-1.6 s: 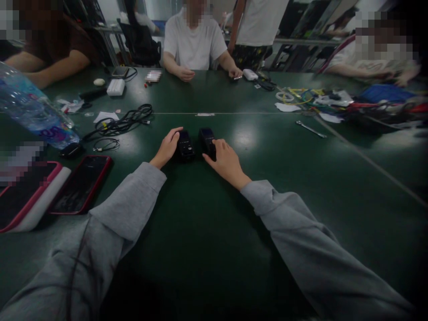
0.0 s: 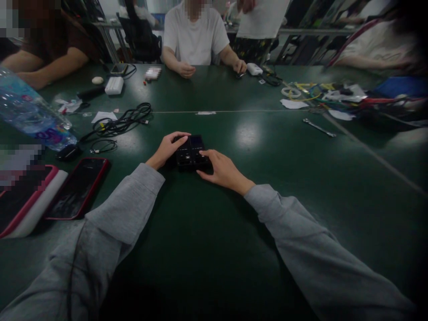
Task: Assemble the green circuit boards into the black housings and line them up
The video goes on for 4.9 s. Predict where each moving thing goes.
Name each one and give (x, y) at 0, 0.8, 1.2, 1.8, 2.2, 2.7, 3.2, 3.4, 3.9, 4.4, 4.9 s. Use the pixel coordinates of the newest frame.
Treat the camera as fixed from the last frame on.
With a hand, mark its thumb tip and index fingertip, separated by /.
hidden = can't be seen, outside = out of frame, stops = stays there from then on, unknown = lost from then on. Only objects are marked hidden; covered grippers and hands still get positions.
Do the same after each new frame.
black plastic housing: (199, 151) (197, 149) (198, 148) (204, 147) (207, 149) (218, 148) (210, 144) (204, 151) (196, 154) (196, 154) (325, 52)
black plastic housing: (184, 153) (183, 151) (181, 145) (170, 147) stops
green circuit board with screen: hidden hidden hidden hidden hidden (206, 140) (202, 148) hidden hidden hidden (196, 152)
left hand: (188, 137)/(190, 135) (188, 144)/(186, 133) (194, 160)/(197, 150) (199, 170)/(207, 160) (197, 163)/(195, 142) (212, 167)/(218, 144) unknown
right hand: (199, 172)/(200, 154) (196, 173)/(193, 150) (198, 169)/(196, 153) (209, 161)/(208, 147) (208, 161)/(210, 147) (223, 142)/(214, 145) (214, 148)/(215, 146) (200, 163)/(209, 148) (191, 172)/(198, 148) (193, 171)/(195, 147) (293, 105)/(341, 55)

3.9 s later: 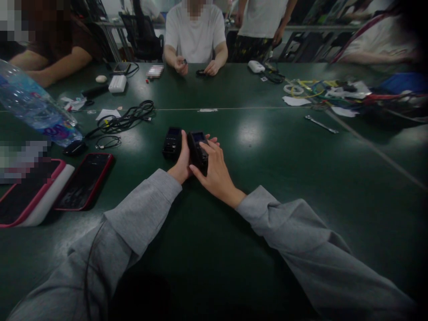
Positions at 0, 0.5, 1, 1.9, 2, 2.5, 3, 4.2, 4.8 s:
black plastic housing: (198, 150) (197, 150) (324, 47) (246, 130) (244, 132) (234, 136) (246, 133) stops
green circuit board with screen: hidden hidden (197, 148) (199, 148) (199, 148) (200, 149) (198, 148) (224, 131) (221, 134)
left hand: (185, 130)/(211, 136) (185, 130)/(209, 134) (183, 130)/(208, 133) (184, 132)/(209, 133) (184, 132)/(209, 133) (184, 132)/(209, 133) (186, 131)/(210, 133) (201, 137)/(211, 141) (205, 138)/(216, 148)
right hand: (193, 167)/(200, 143) (195, 165)/(197, 142) (291, 97)/(337, 48) (242, 140)/(247, 124) (240, 142)/(245, 127) (224, 142)/(234, 118) (196, 160)/(196, 137) (222, 139)/(225, 123) (217, 141)/(220, 126)

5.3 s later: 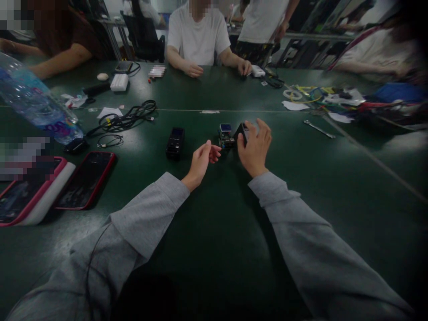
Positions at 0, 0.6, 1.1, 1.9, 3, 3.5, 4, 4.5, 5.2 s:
black plastic housing: (175, 143) (175, 143) (175, 143) (195, 146) (200, 145) (207, 142) (205, 142) (188, 153) (189, 148)
left hand: (210, 138)/(220, 150) (209, 140)/(220, 150) (212, 145)/(217, 155) (192, 143)/(196, 139) (180, 136)/(184, 137) (189, 135)/(188, 126) (169, 129)/(183, 132) (180, 132)/(195, 138) (170, 130)/(191, 136)
right hand: (241, 135)/(245, 122) (248, 138)/(251, 128) (223, 148)/(219, 138) (198, 153)/(201, 135) (199, 158)/(198, 137) (210, 142)/(206, 132) (206, 145)/(203, 134) (185, 169)/(182, 146) (192, 160)/(191, 138)

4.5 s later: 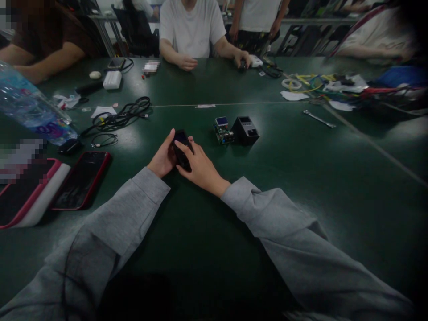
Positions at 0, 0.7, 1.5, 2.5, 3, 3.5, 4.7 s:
black plastic housing: (183, 149) (183, 144) (203, 118) (197, 134) (194, 133) (197, 132) (197, 132)
green circuit board with screen: hidden hidden (185, 150) (186, 150) (186, 150) (178, 147) (173, 134)
left hand: (174, 128)/(190, 133) (163, 127)/(185, 132) (175, 129)/(188, 132) (178, 130)/(187, 131) (176, 130)/(186, 130) (171, 127)/(184, 130) (166, 129)/(169, 125)
right hand: (180, 165)/(176, 142) (186, 156)/(183, 134) (201, 137)/(200, 120) (196, 140)/(196, 131) (200, 139)/(195, 131) (176, 163)/(176, 141) (173, 143)/(172, 128)

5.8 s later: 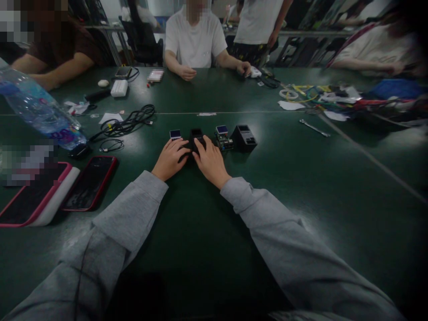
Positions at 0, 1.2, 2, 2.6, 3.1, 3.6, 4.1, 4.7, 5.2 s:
green circuit board with screen: (224, 138) (224, 138) (224, 138) (222, 135) (220, 139) (216, 141) stops
left hand: (186, 157)/(191, 152) (186, 155)/(192, 143) (185, 154)/(190, 142) (186, 155)/(192, 142) (190, 157)/(197, 149) (190, 157)/(197, 149) (190, 157)/(198, 149) (190, 158)/(200, 147) (183, 148)/(189, 138)
right hand: (195, 152)/(195, 139) (195, 153)/(194, 140) (194, 154)/(194, 141) (212, 150)/(212, 139) (221, 155)/(220, 143) (216, 158)/(215, 145) (216, 158)/(215, 145) (217, 157)/(215, 145) (233, 145)/(233, 132)

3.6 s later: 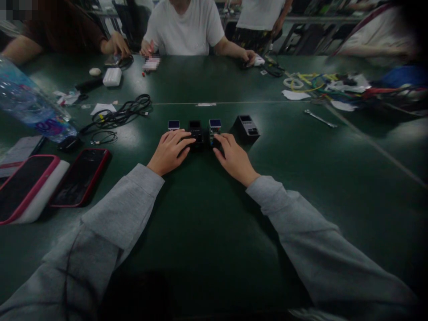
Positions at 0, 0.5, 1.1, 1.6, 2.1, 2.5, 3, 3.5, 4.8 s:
black plastic housing: (247, 128) (247, 128) (247, 128) (242, 127) (243, 128) (232, 133) stops
left hand: (188, 149)/(195, 141) (187, 149)/(196, 140) (188, 150)/(198, 139) (180, 139)/(186, 128) (168, 132)/(168, 123) (169, 134)/(169, 123) (173, 134)/(170, 123) (180, 140)/(173, 123) (190, 152)/(196, 142)
right hand: (216, 150)/(215, 136) (216, 150)/(215, 136) (216, 149)/(214, 136) (234, 136)/(234, 121) (241, 136)/(245, 122) (231, 144)/(236, 127) (230, 145)/(238, 129) (231, 146)/(238, 129) (224, 152)/(218, 139)

